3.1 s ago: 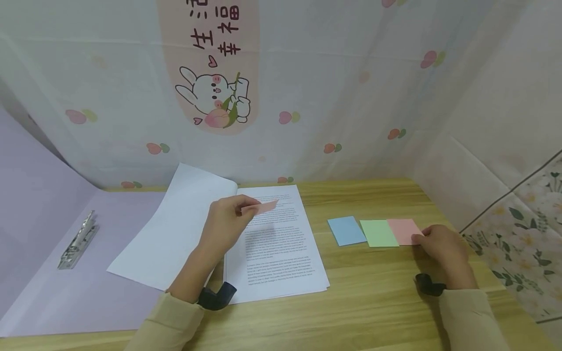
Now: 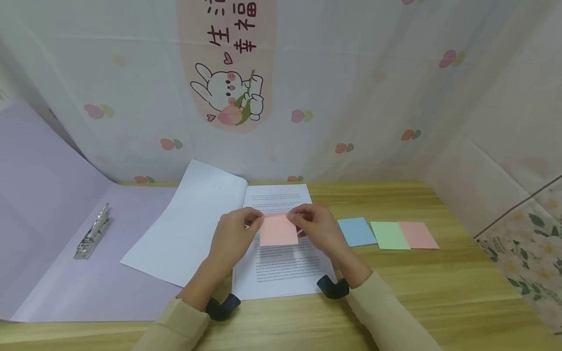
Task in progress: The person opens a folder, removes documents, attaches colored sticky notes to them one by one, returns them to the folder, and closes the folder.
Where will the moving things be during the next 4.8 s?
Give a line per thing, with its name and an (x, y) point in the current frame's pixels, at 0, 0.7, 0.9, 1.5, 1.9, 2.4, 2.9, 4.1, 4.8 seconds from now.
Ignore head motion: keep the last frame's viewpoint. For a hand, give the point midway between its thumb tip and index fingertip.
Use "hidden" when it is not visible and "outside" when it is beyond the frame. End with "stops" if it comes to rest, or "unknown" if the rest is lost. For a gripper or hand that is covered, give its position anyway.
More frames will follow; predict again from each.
pink sticky note: (278, 230) (271, 232) (271, 238) (271, 240) (271, 241) (271, 241) (272, 241) (272, 240) (266, 243)
left hand: (265, 220) (260, 226) (260, 228) (260, 231) (259, 232) (260, 232) (259, 231) (260, 240) (263, 237)
right hand: (290, 217) (285, 223) (284, 224) (284, 227) (284, 227) (283, 228) (283, 228) (283, 228) (268, 238)

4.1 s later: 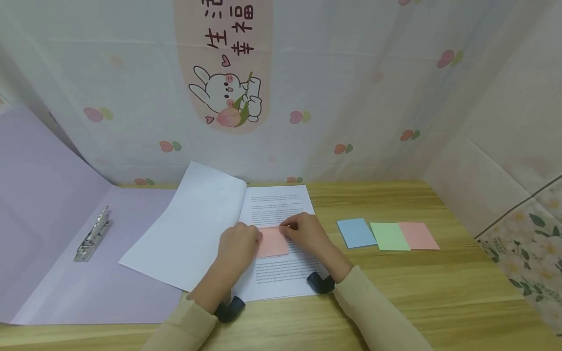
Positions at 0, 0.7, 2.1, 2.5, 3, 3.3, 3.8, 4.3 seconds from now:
right hand: (283, 229) (268, 239) (279, 239) (285, 241) (291, 249) (311, 259) (318, 269) (318, 270)

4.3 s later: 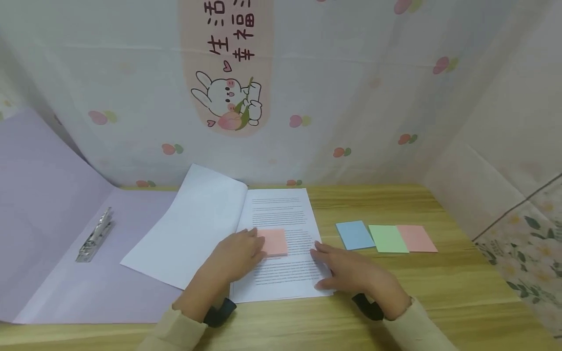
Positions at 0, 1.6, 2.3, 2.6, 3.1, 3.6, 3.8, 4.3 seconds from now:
left hand: (265, 250) (145, 255) (140, 248) (140, 245) (146, 239) (160, 239) (175, 241) (212, 244)

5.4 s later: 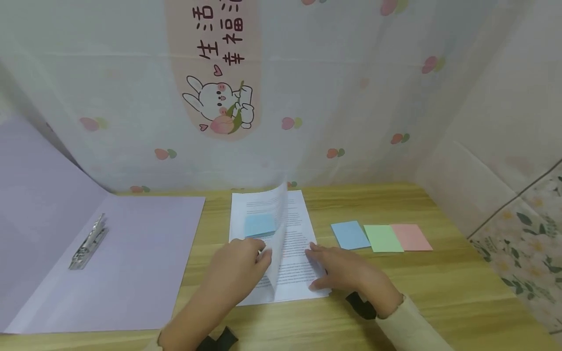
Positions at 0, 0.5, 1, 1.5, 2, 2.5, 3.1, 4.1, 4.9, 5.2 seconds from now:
left hand: (268, 260) (286, 266) (295, 271) (259, 250) (243, 261) (245, 263) (232, 251) (234, 234) stops
right hand: (311, 272) (312, 247) (307, 247) (314, 253) (316, 261) (317, 263) (318, 264) (319, 265) (319, 265) (317, 257)

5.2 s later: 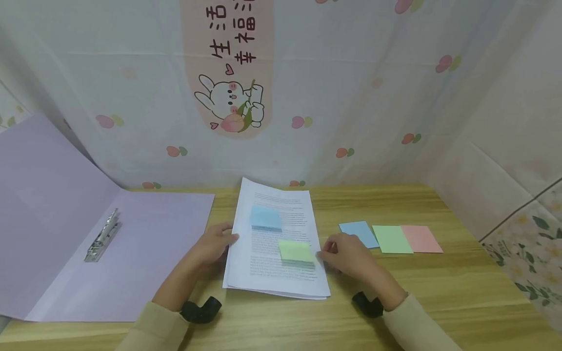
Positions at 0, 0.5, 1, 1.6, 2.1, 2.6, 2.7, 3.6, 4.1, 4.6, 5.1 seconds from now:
lavender folder with metal clip: (95, 236) (95, 236) (95, 236) (95, 236) (93, 238) (95, 237) (95, 238) (134, 242) (159, 243) (168, 244) (167, 245)
left hand: (241, 233) (241, 226) (241, 229) (194, 236) (126, 263) (112, 272) (114, 271) (156, 283) (190, 283) (186, 280) (176, 278)
right hand: (325, 256) (325, 231) (318, 234) (316, 236) (316, 236) (316, 236) (316, 236) (316, 235) (317, 236) (316, 237) (314, 240)

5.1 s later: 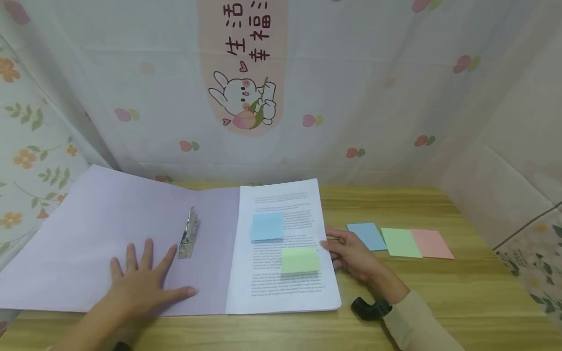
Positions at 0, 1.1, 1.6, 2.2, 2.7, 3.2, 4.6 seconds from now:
white printed documents: (282, 245) (277, 252) stops
lavender folder with metal clip: (179, 236) (214, 238) (214, 238) (219, 240) stops
left hand: (186, 268) (220, 267) (218, 275) (219, 284) (219, 284) (219, 285) (218, 268)
right hand: (321, 238) (316, 241) (314, 241) (312, 241) (317, 237) (288, 275) (284, 285)

